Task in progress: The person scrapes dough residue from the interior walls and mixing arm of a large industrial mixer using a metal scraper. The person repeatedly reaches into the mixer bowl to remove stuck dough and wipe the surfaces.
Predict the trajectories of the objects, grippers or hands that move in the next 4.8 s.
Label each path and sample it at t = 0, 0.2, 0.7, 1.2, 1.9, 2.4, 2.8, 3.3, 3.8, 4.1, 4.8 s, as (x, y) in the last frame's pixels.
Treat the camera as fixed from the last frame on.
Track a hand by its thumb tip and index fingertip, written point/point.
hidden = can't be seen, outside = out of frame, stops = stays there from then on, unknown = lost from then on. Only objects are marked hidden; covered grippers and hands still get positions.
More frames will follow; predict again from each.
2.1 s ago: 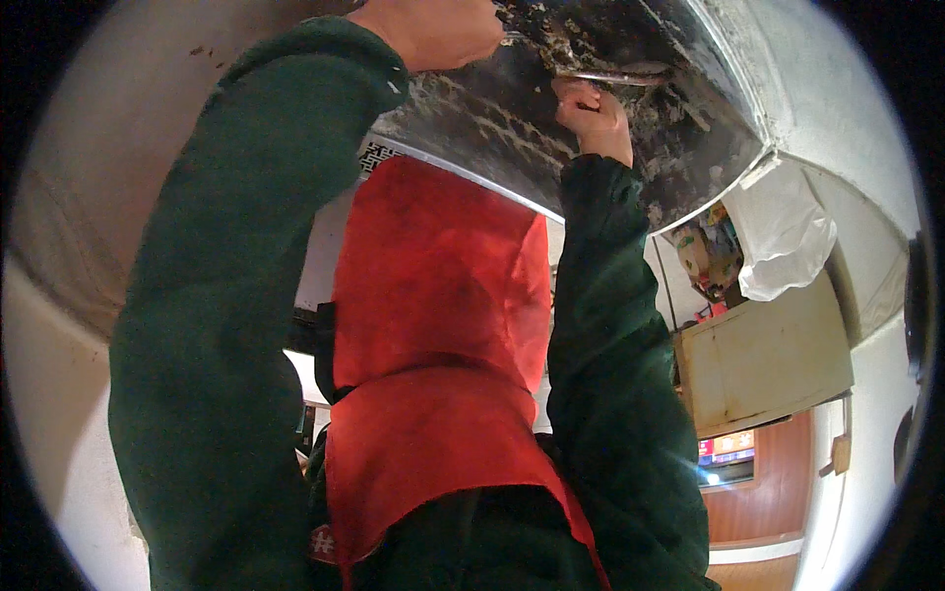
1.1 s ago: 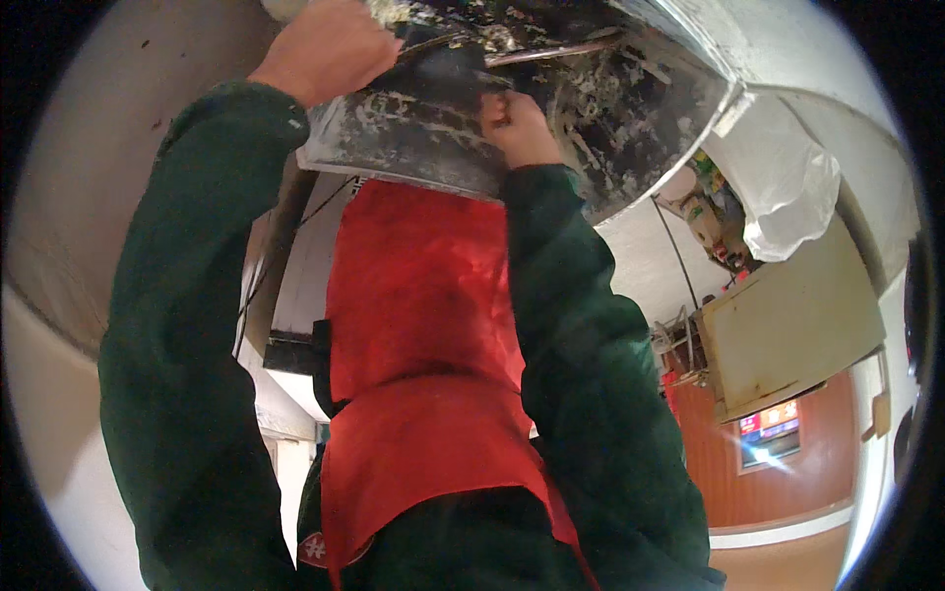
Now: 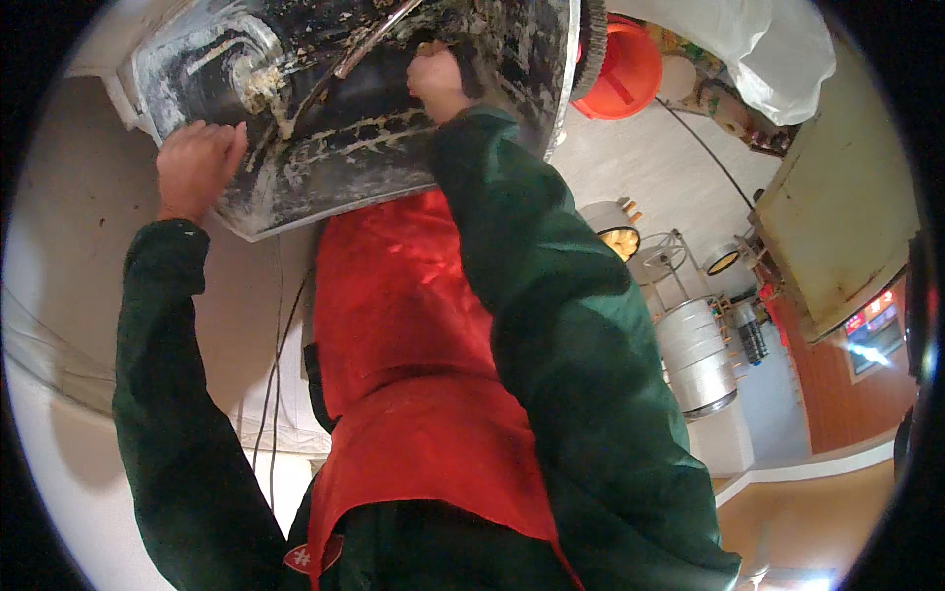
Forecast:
metal scraper with dark handle: (425, 40) (406, 54) (439, 20) (398, 37) outside (501, 29) (510, 22) (524, 20) (481, 56) (492, 32) (476, 61)
left hand: (240, 125)/(220, 149) (241, 125)/(222, 147) (243, 126)/(221, 151) (245, 128)/(225, 151) (248, 136)/(231, 155) (254, 128)/(236, 145) (256, 129)/(241, 145) (253, 129)/(238, 144) (257, 123)/(239, 137) (250, 131)/(232, 146) (250, 135)/(236, 147)
right hand: (409, 40)/(407, 45) (409, 76)/(404, 84) (422, 48)/(437, 29) (395, 72)/(413, 41) (473, 22)/(482, 11) (482, 53)/(499, 43) (492, 43)/(505, 30) (505, 32)/(511, 17) (483, 88)/(491, 60) (501, 63)/(496, 41) (481, 91)/(481, 73)

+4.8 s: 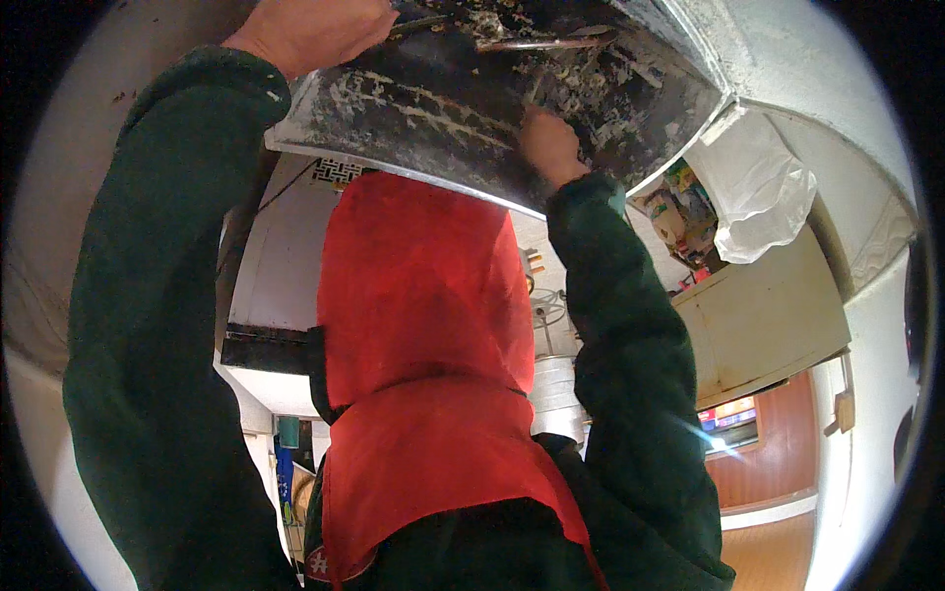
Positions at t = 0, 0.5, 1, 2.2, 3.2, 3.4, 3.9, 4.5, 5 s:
metal scraper with dark handle: (532, 98) (543, 121) (550, 108) (486, 105) (396, 102) (380, 82) (376, 3) (373, 6) (341, 52)
left hand: (362, 31)/(337, 31) (365, 30)/(341, 31) (360, 30)/(336, 33) (364, 38)/(342, 38) (388, 48)/(334, 46) (371, 81)/(325, 76) (370, 76)/(333, 75) (363, 77)/(329, 82) (362, 70)/(328, 78)
right hand: (520, 124)/(526, 109) (537, 120)/(533, 112) (529, 116)/(527, 116) (496, 133)/(494, 119) (414, 123)/(413, 118) (402, 103)/(398, 94) (381, 27)/(395, 13) (384, 30)/(393, 19) (359, 69)/(364, 55)

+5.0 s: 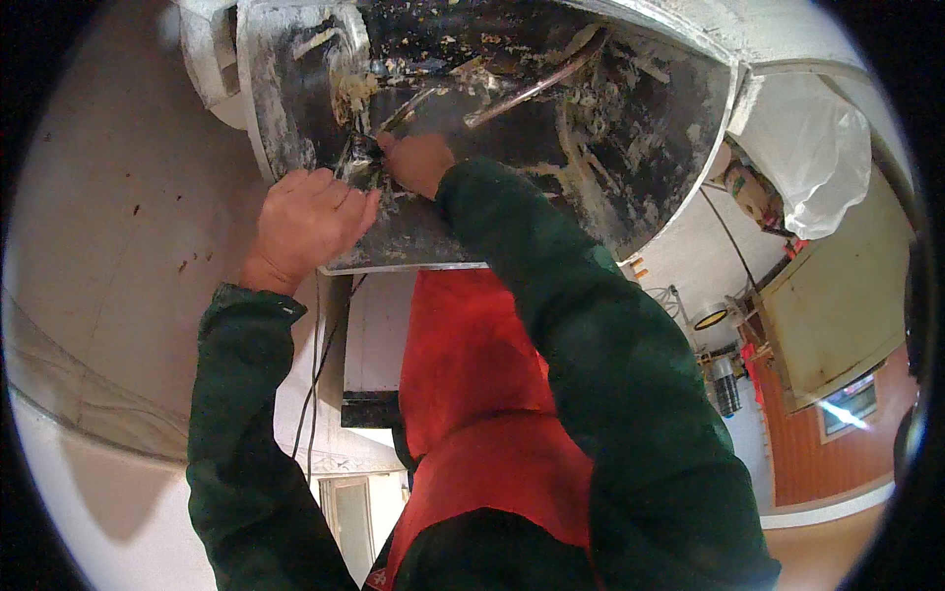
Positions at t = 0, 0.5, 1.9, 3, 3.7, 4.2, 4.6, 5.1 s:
metal scraper with dark handle: (365, 145) (370, 97) (368, 88) (390, 102) (385, 101) (381, 96) (399, 72) (364, 82)
left hand: (370, 193)/(343, 214) (370, 193)/(344, 215) (378, 191)/(355, 206) (380, 191)/(358, 205) (378, 190)/(356, 208) (375, 188)/(354, 200) stops
right hand: (388, 156)/(388, 139) (380, 113)/(388, 102) (397, 112)/(389, 98) (387, 118)/(399, 120) (375, 116)/(384, 123) (372, 113)/(383, 123) (397, 93)/(411, 99) (392, 109)/(393, 94)

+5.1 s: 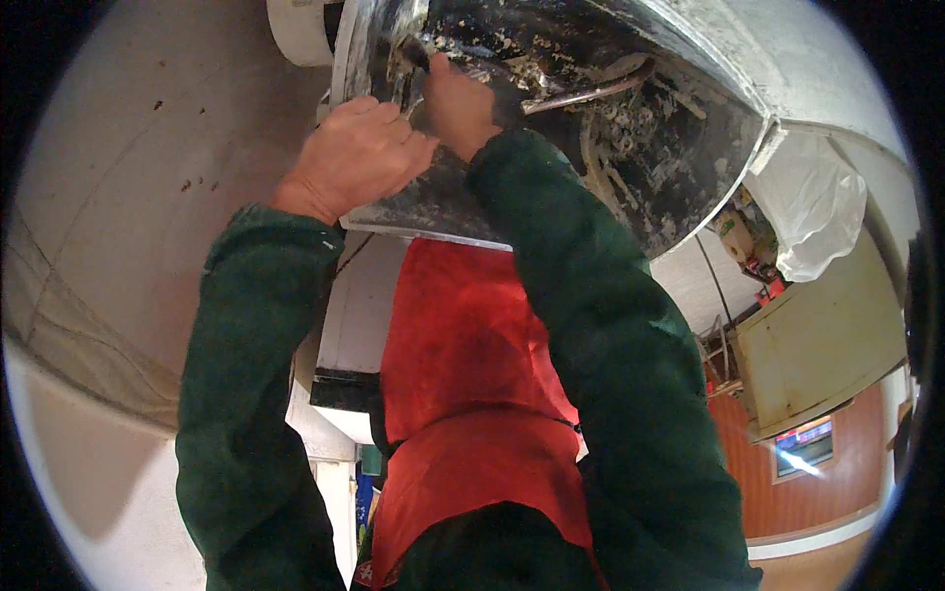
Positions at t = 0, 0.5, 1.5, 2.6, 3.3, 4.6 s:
metal scraper with dark handle: (413, 50) (428, 98) (426, 51) (409, 57) (397, 115) (423, 123)
left hand: (426, 147)/(401, 153) (430, 148)/(404, 154) (430, 153)/(416, 159) (421, 150)/(397, 155) (414, 150)/(390, 161) (410, 146)/(382, 162)
right hand: (434, 83)/(439, 69) (454, 115)/(455, 106) (457, 66)/(461, 63) (424, 90)/(432, 81) (406, 128)/(411, 130) (442, 132)/(443, 139)

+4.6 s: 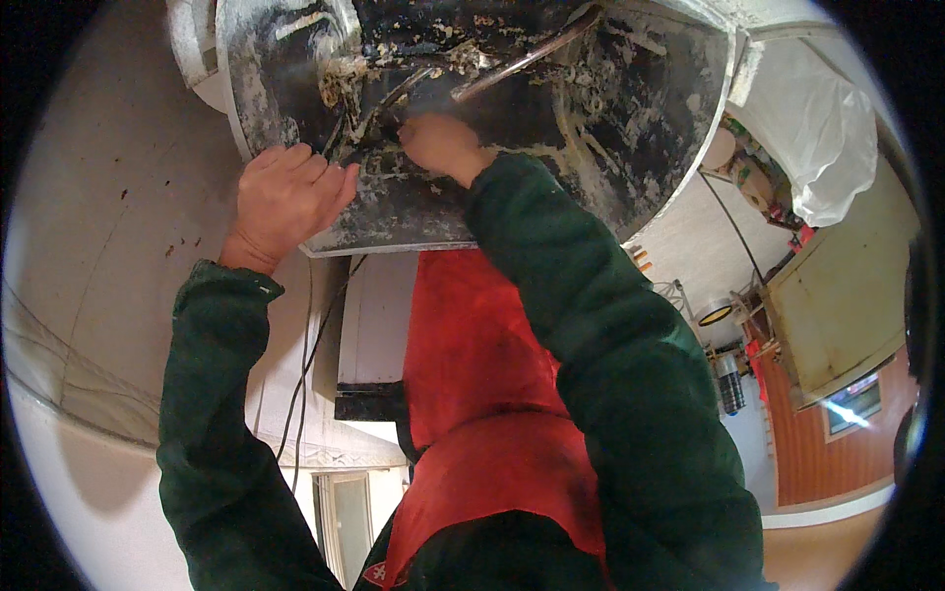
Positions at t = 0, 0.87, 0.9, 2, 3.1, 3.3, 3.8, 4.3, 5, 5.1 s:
metal scraper with dark handle: (384, 133) (418, 79) (420, 74) (377, 112) (366, 135) (355, 124) (375, 120) (398, 116) (367, 123) (364, 128)
left hand: (348, 167)/(322, 191) (348, 169)/(323, 192) (348, 170)/(323, 193) (348, 173)/(320, 197) (350, 168)/(321, 191) (349, 169)/(323, 192) (331, 194)/(317, 191) (348, 192)/(323, 198) (352, 182)/(323, 195) (351, 185)/(322, 196)
right hand: (403, 138)/(409, 143) (421, 115)/(426, 107) (424, 106)/(428, 98) (395, 124)/(397, 119) (386, 145)/(396, 143) (383, 132)/(396, 134) (334, 131)/(343, 125) (407, 138)/(415, 128) (384, 135)/(385, 123) (381, 138)/(384, 129)

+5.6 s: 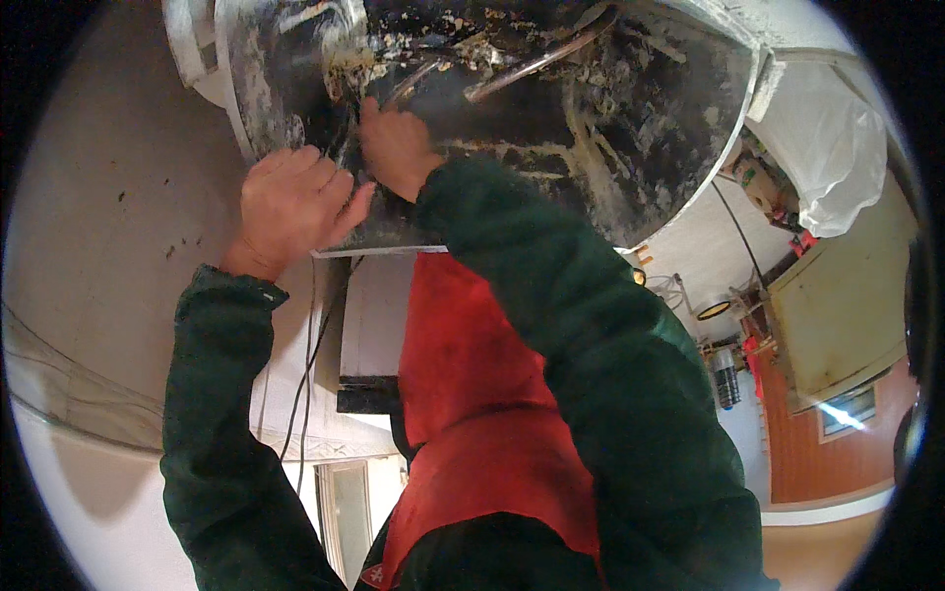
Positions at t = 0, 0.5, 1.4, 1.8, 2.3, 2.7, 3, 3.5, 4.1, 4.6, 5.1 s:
metal scraper with dark handle: (357, 99) (352, 106) (357, 107) (357, 112) (370, 131) (372, 122) (398, 98) (381, 129) (345, 85) (347, 81) hidden
right hand: (370, 138)/(373, 116) (351, 147)/(367, 131) (362, 144)/(369, 130) (370, 144)/(374, 131) (390, 129)/(401, 123) (395, 133)/(393, 125) (402, 139)/(414, 140) (394, 167)/(398, 165) (355, 101)/(356, 94) (343, 98)/(343, 93) (368, 136)/(374, 130)

